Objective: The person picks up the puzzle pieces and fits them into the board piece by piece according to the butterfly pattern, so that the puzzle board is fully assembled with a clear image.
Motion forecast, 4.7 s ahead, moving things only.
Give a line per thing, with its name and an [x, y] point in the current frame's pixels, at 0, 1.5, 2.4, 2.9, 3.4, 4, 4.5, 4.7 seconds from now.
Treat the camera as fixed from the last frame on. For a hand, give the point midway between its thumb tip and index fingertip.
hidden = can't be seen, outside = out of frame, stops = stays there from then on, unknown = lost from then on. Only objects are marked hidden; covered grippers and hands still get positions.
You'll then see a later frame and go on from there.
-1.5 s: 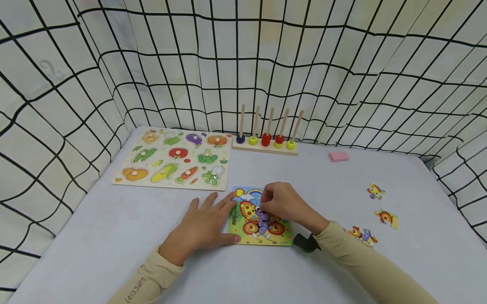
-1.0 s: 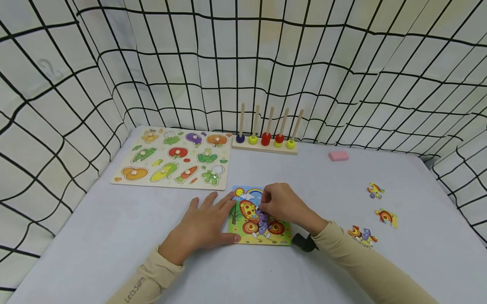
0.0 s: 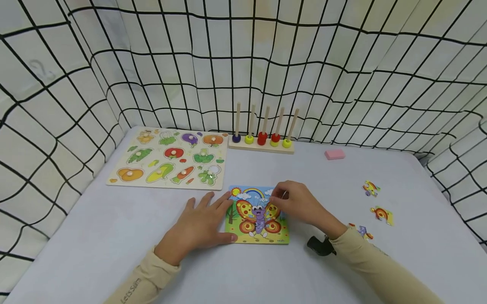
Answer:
yellow spotted wing puzzle piece: [371, 188] [371, 188] [370, 187] [372, 185] [371, 187] [363, 187] [338, 189] [330, 191]
right hand: [261, 200] [345, 181] [354, 190] [354, 189] [359, 185] [354, 183] [331, 184] [324, 186]

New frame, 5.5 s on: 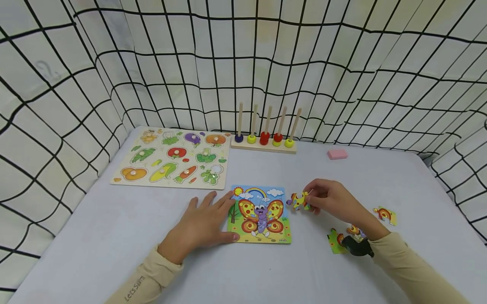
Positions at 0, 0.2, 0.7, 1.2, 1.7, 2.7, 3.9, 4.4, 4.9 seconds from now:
yellow spotted wing puzzle piece: [299, 201] [294, 203] [280, 207] [276, 208] stops
right hand: [294, 197] [289, 199] [275, 201] [269, 201] [267, 203] [268, 206] [269, 209] [272, 208] [295, 207]

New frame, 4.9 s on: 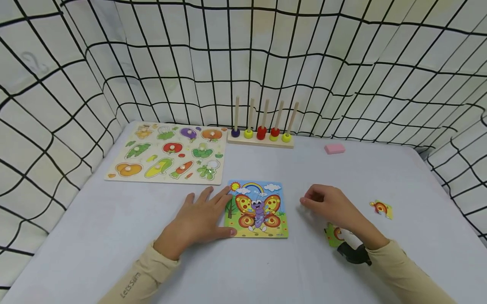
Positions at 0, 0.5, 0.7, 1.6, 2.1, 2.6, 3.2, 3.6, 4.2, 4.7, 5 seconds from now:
green corner puzzle piece: [333, 236] [333, 236] [333, 236] [334, 235] [333, 234] [330, 233] [302, 226] [280, 224] [258, 218] [244, 218] [239, 220]
right hand: [292, 202] [309, 214] [315, 223] [320, 235] [317, 231] [315, 224] [290, 218] [271, 218] [252, 214] [239, 215] [234, 216]

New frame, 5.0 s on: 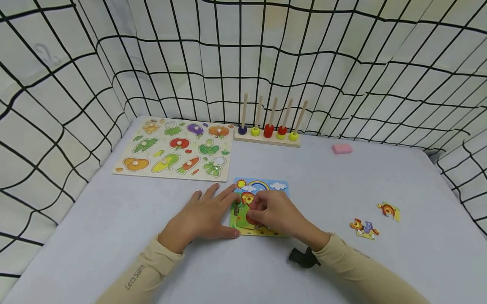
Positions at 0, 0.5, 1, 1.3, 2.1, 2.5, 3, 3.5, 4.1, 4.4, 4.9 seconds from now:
right hand: [240, 214] [238, 215] [236, 214] [236, 213] [236, 214] [249, 207] [279, 207] [308, 207] [341, 214] [344, 220] [343, 228]

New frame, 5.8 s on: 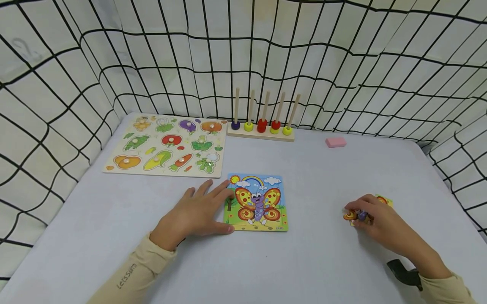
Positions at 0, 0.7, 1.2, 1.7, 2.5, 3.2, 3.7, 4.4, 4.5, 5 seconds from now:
purple and orange butterfly body puzzle piece: [358, 217] [338, 213] [303, 209] [277, 212] [254, 214] stops
right hand: [338, 217] [328, 210] [296, 206] [272, 207] [251, 211] [248, 212] [249, 213] [257, 213] [260, 212] [296, 198]

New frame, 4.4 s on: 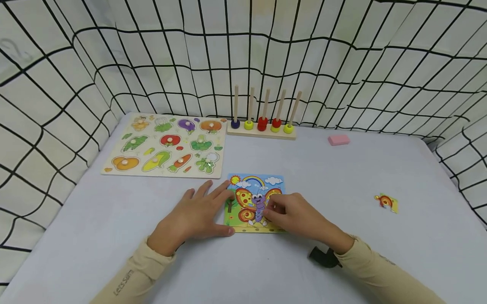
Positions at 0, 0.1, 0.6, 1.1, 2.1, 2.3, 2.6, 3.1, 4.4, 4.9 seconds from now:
orange wing corner puzzle piece: [387, 202] [387, 202] [387, 202] [387, 202] [387, 202] [387, 202] [387, 201] [390, 200] [363, 208] [335, 210]
right hand: [257, 215] [261, 213] [298, 199] [343, 183] [366, 197] [365, 198] [366, 201] [367, 201] [352, 201] [327, 202]

